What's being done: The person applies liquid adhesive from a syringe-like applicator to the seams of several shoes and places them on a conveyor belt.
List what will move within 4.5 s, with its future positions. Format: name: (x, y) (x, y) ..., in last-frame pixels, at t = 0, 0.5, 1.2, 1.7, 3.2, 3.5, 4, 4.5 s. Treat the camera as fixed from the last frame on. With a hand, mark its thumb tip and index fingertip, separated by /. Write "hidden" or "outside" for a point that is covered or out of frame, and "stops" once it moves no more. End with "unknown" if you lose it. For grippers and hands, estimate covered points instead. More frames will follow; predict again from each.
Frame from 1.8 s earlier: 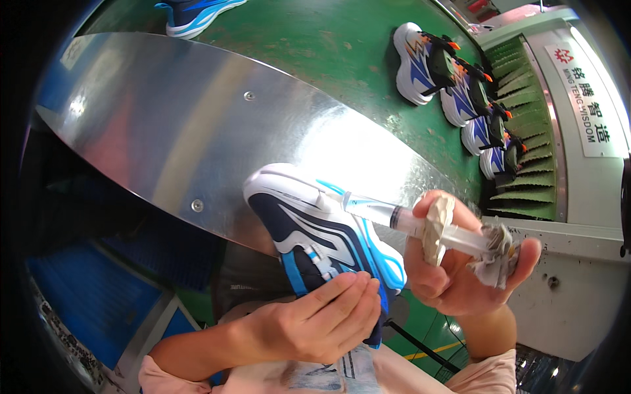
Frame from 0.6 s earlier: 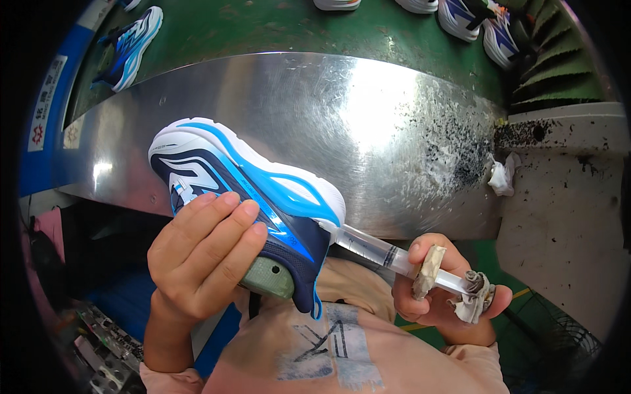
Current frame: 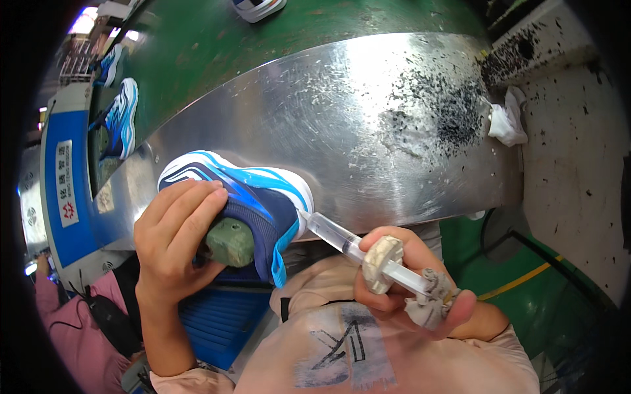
clear glue syringe with wrapped grips: (373, 258) (409, 247) (349, 314) (269, 159) (431, 289) (419, 301) (404, 274) (402, 273)
navy, blue and white sneaker: (242, 205) (289, 214) (286, 236) (230, 244) (252, 240) (253, 228) (262, 195) (249, 170)
left hand: (229, 240)/(225, 191) (287, 230)/(240, 154) (276, 182)/(226, 146) (236, 273)/(229, 265) (239, 274)/(204, 266) (238, 263)/(197, 247) (226, 223)/(205, 167) (209, 180)/(206, 118)
right hand: (497, 300)/(348, 241) (513, 300)/(372, 221) outside/(347, 272) (352, 59)/(244, 150) (560, 337)/(411, 267) outside/(398, 269) (455, 380)/(387, 243) (423, 382)/(396, 244)

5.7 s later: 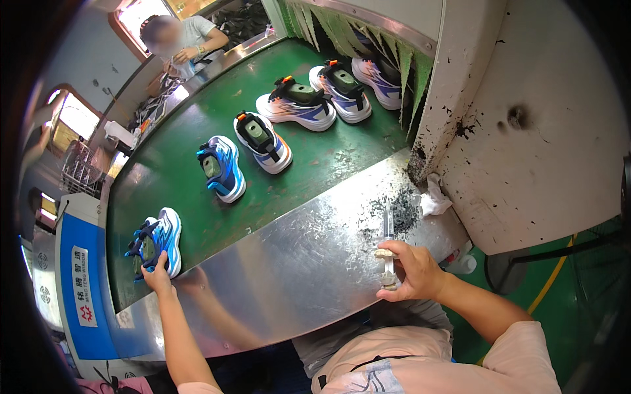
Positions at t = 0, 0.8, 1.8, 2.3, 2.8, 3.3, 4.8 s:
clear glue syringe with wrapped grips: (387, 248) (396, 282) (272, 291) (217, 305) (225, 315) (291, 334) (374, 310)
navy, blue and white sneaker: (165, 243) (256, 299) (270, 331) (284, 322) (281, 326) (268, 329) (284, 322)
left hand: (163, 254)/(148, 257) (253, 315)/(240, 271) (301, 358)/(304, 349) (314, 363)/(312, 351) (310, 364)/(309, 355) (302, 360)/(302, 352) (294, 353)/(290, 335)
right hand: (378, 295)/(382, 246) (399, 326)/(390, 266) (289, 250)/(261, 276) (185, 252)/(206, 301) (177, 288)/(222, 307) (309, 344)/(297, 324) (430, 286)/(366, 313)

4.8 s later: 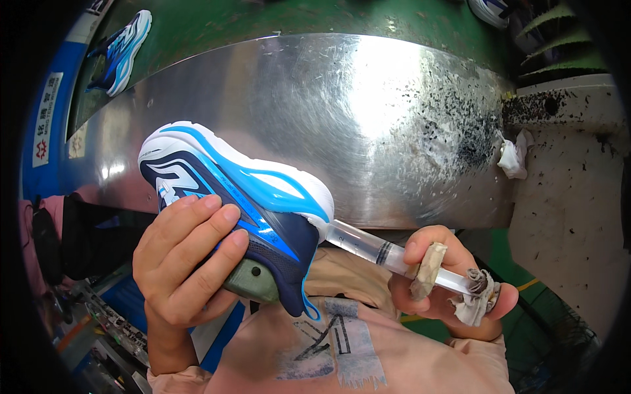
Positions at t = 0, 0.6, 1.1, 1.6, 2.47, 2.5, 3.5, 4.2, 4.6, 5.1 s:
clear glue syringe with wrapped grips: (412, 264) (428, 246) (442, 264) (374, 317) (188, 226) (200, 228) (461, 294) (420, 274) (403, 283) (492, 197)
navy, blue and white sneaker: (240, 205) (335, 178) (393, 209) (338, 249) (253, 218) (254, 217) (268, 208) (320, 168) (338, 138) (221, 13)
left hand: (235, 264)/(240, 232) (276, 225)/(303, 139) (312, 170)/(287, 101) (305, 137)/(266, 95) (241, 265)/(232, 266) (242, 266)/(232, 267) (233, 242)/(194, 214) (234, 190)/(234, 112) (239, 156)/(251, 72) (176, 59)/(196, 17)
right hand: (535, 295)/(380, 249) (517, 283)/(382, 221) (510, 331)/(398, 230) outside/(373, 273) unknown

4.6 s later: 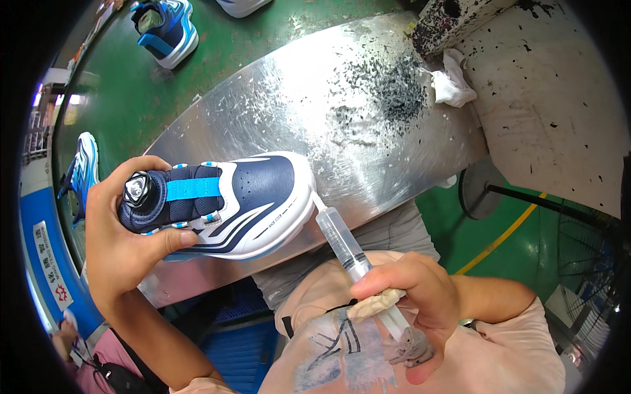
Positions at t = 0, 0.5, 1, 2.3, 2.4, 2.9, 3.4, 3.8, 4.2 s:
clear glue syringe with wrapped grips: (367, 284) (426, 150) (389, 140) (382, 142) (385, 152) (408, 158) (414, 145) (380, 131) (376, 134)
navy, blue and white sneaker: (219, 207) (127, 174) (134, 66) (140, 58) stops
navy, blue and white sneaker: (81, 175) (81, 175) (81, 175) (81, 175) (81, 175) (213, 198) (211, 198) (206, 190) (208, 180)
left hand: (191, 241)/(164, 173) (114, 194)/(110, 148) (127, 73)/(114, 69) (208, 308)/(138, 274) (188, 302)/(106, 258) (200, 264)/(165, 199) (194, 270)/(166, 240) (215, 265)/(151, 205) (191, 210)/(156, 168)
right hand: outside/(353, 276) (426, 277)/(413, 140) (369, 213)/(380, 138) (364, 217)/(371, 130) (373, 228)/(376, 141) (399, 246)/(397, 142) (385, 222)/(405, 136) (349, 206)/(370, 121) (348, 207)/(368, 122)

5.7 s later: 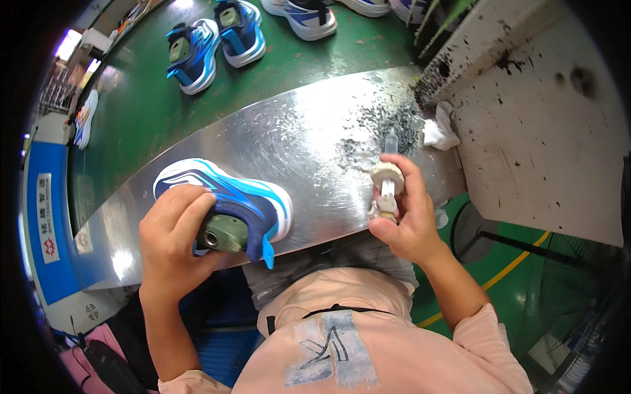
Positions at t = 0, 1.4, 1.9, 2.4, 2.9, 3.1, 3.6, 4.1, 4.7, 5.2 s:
clear glue syringe with wrapped grips: (388, 173) (383, 164) (380, 164) (379, 166) (382, 166) (380, 164) (389, 203) (145, 211) (141, 223) (188, 235)
navy, blue and white sneaker: (225, 207) (214, 215) (244, 199) (244, 199) (244, 199) (237, 207) (213, 247) (224, 240) (239, 238) (222, 244)
left hand: (216, 236)/(211, 197) (222, 238)/(214, 196) (243, 292)/(212, 237) unknown
right hand: (365, 228)/(385, 160) (350, 218)/(379, 153) (345, 220)/(373, 155) (343, 223)/(372, 156) (348, 223)/(377, 155) (349, 220)/(375, 151) (379, 247)/(393, 182) (94, 115)/(137, 199) (80, 155)/(136, 214) (115, 221)/(200, 217)

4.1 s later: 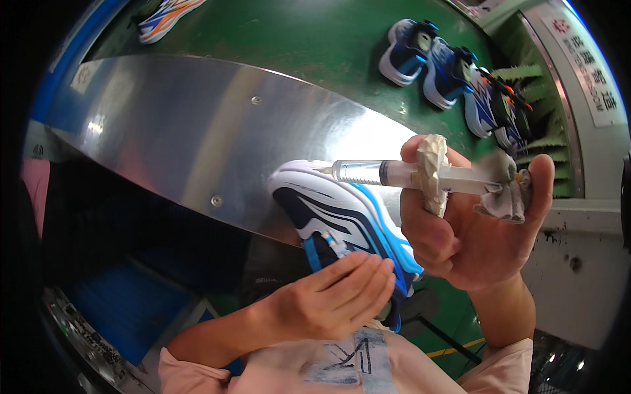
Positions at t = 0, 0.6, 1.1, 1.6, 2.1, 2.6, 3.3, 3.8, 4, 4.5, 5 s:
clear glue syringe with wrapped grips: (419, 176) (349, 159) (432, 233) (450, 299) (453, 293) (455, 291) (466, 282) (468, 292) (464, 301) (453, 244) (423, 238)
navy, blue and white sneaker: (345, 229) (347, 233) (338, 230) (356, 235) (383, 243) (401, 243) (434, 242) (438, 256) (436, 259) (407, 245) (329, 244)
left hand: (370, 290)/(384, 280) (372, 299)/(382, 283) (362, 294)/(375, 284) (356, 281)/(369, 270) (367, 274)/(381, 258) (361, 271)/(395, 234) (401, 254)/(433, 202) (433, 244)/(434, 208) (437, 242)/(431, 214) (405, 283)/(439, 254) (344, 290)/(361, 294)
right hand: (555, 150)/(407, 149) (493, 77)/(335, 138) (552, 243)/(415, 215) (523, 321)/(433, 284) (516, 311)/(447, 284) (506, 309)/(436, 280) (499, 307)/(439, 267) (500, 331)/(445, 270) (483, 347)/(445, 283) (490, 248)/(461, 236) (541, 204)/(404, 225)

